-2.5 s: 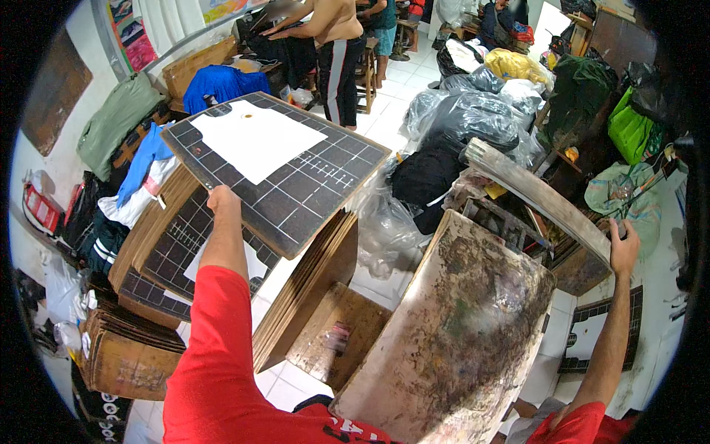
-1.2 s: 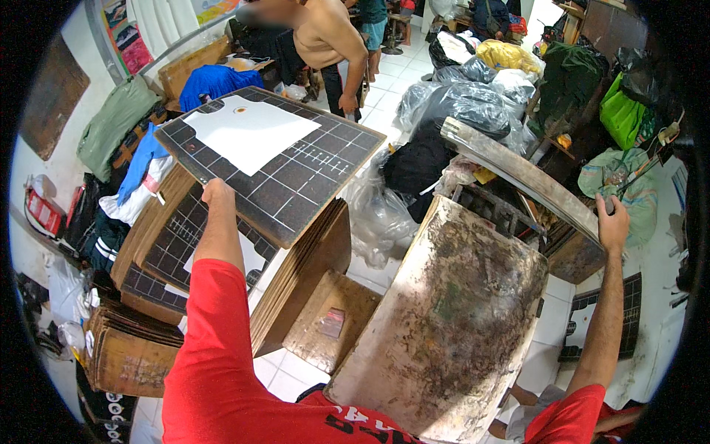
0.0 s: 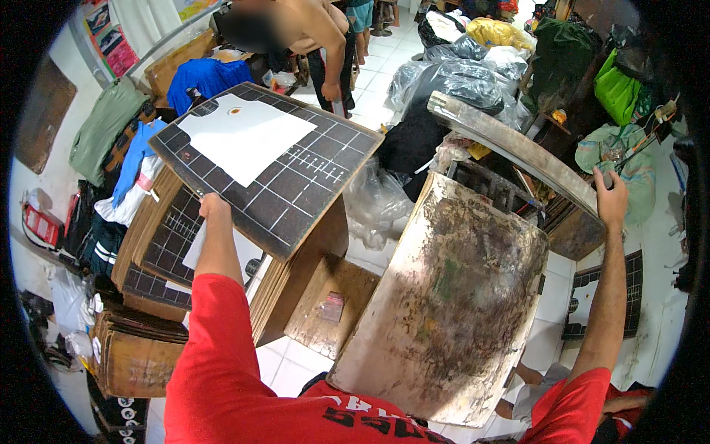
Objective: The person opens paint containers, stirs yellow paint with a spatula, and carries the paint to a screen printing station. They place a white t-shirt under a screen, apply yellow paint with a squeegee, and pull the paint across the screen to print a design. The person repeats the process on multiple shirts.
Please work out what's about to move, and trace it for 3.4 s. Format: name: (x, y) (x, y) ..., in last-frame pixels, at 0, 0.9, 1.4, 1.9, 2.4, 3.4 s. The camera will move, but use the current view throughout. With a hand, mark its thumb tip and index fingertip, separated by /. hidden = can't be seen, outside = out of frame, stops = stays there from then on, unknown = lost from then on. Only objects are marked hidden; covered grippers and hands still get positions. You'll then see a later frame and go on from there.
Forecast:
black grid board with white shirt panel: (266, 159) (502, 334) (591, 341) stops
black grid board with white shirt panel: hidden hidden hidden hidden (261, 260) (371, 296)
screen printing frame: (518, 158) (515, 161) (521, 154) (527, 149) (542, 158) hidden
small squeegee: (607, 179) hidden hidden hidden (599, 145) hidden
left hand: (201, 197)/(213, 204) (295, 290)/(298, 303) (287, 259)/(283, 254) (259, 251)/(251, 241) (203, 257)/(201, 249) (250, 326)/(252, 334)

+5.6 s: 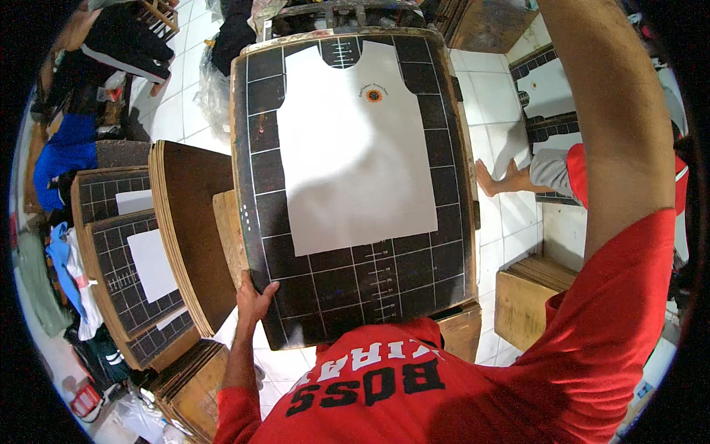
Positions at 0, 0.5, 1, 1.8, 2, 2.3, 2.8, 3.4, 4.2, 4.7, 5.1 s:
screen printing frame: hidden hidden hidden (325, 85) (323, 88) (323, 88) (323, 88) (322, 90) (320, 88) (132, 44) outside
small squeegee: hidden hidden hidden (383, 124) (381, 96) (379, 91) (381, 86) (388, 115) (390, 137) (397, 65) outside
left hand: (275, 283)/(252, 273) (273, 284)/(246, 271) (275, 275)/(248, 263) (269, 167)/(267, 177) (300, 176)/(269, 152) (298, 180)/(269, 152) (296, 180)/(271, 153) (278, 178)/(274, 157) (284, 171)/(270, 149) (147, 191)/(126, 194) (166, 254)/(166, 251)

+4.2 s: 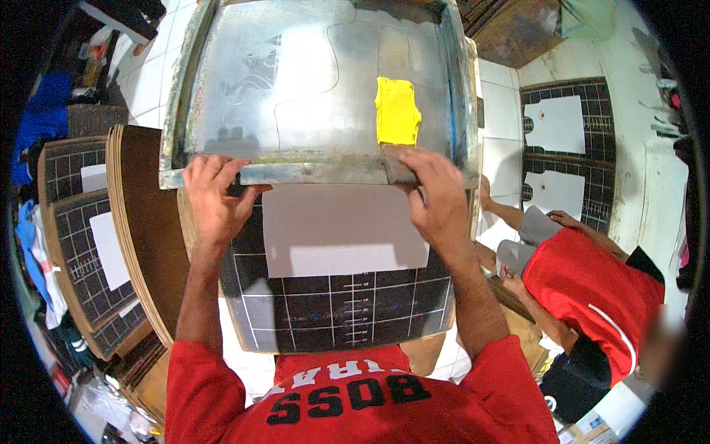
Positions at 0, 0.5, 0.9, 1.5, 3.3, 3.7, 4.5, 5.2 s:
black grid board with white shirt panel: hidden hidden hidden (82, 277) (306, 202) (304, 205) (295, 217) (295, 217)
screen printing frame: (322, 87) (91, 11) outside outside outside outside (240, 30) (267, 104)
small squeegee: (399, 164) (437, 83) outside hidden hidden hidden outside (334, 129)
left hand: (261, 185)/(246, 157) (102, 188)/(80, 192) (127, 248)/(127, 243) (82, 293)/(79, 293) (223, 296)/(207, 291) (220, 296)/(204, 293) (147, 223)/(138, 195) (233, 200)/(204, 175)

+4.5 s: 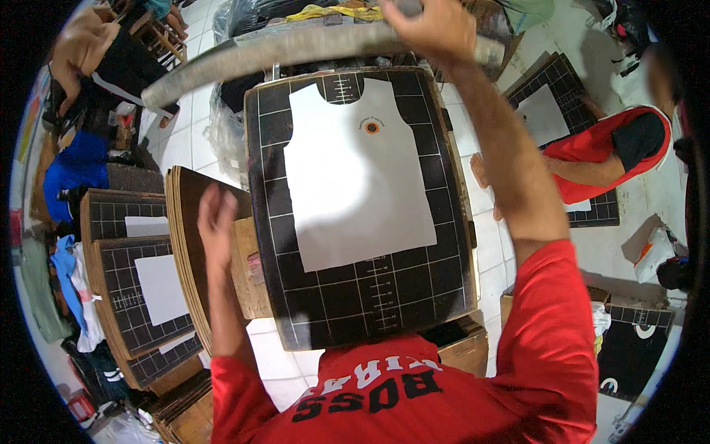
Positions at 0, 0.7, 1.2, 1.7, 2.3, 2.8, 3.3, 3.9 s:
screen printing frame: (322, 47) (323, 121) (323, 121) (323, 121) (322, 119) (322, 120) (317, 74) outside
small squeegee: (408, 7) (378, 131) (380, 142) (380, 147) (384, 142) (386, 156) (417, 60) outside
left hand: (229, 205)/(216, 191) (302, 202)/(275, 181) (298, 211)/(276, 182) (294, 207)/(278, 181) (294, 199)/(278, 183) (293, 199)/(278, 185) (250, 136)/(216, 97) (183, 269)/(193, 268)
right hand: (385, 7)/(412, 7) (388, 133)/(381, 126) (393, 143)/(383, 134) (392, 152)/(384, 140) (394, 144)/(388, 131) (399, 160)/(389, 146) (389, 63)/(412, 49) outside

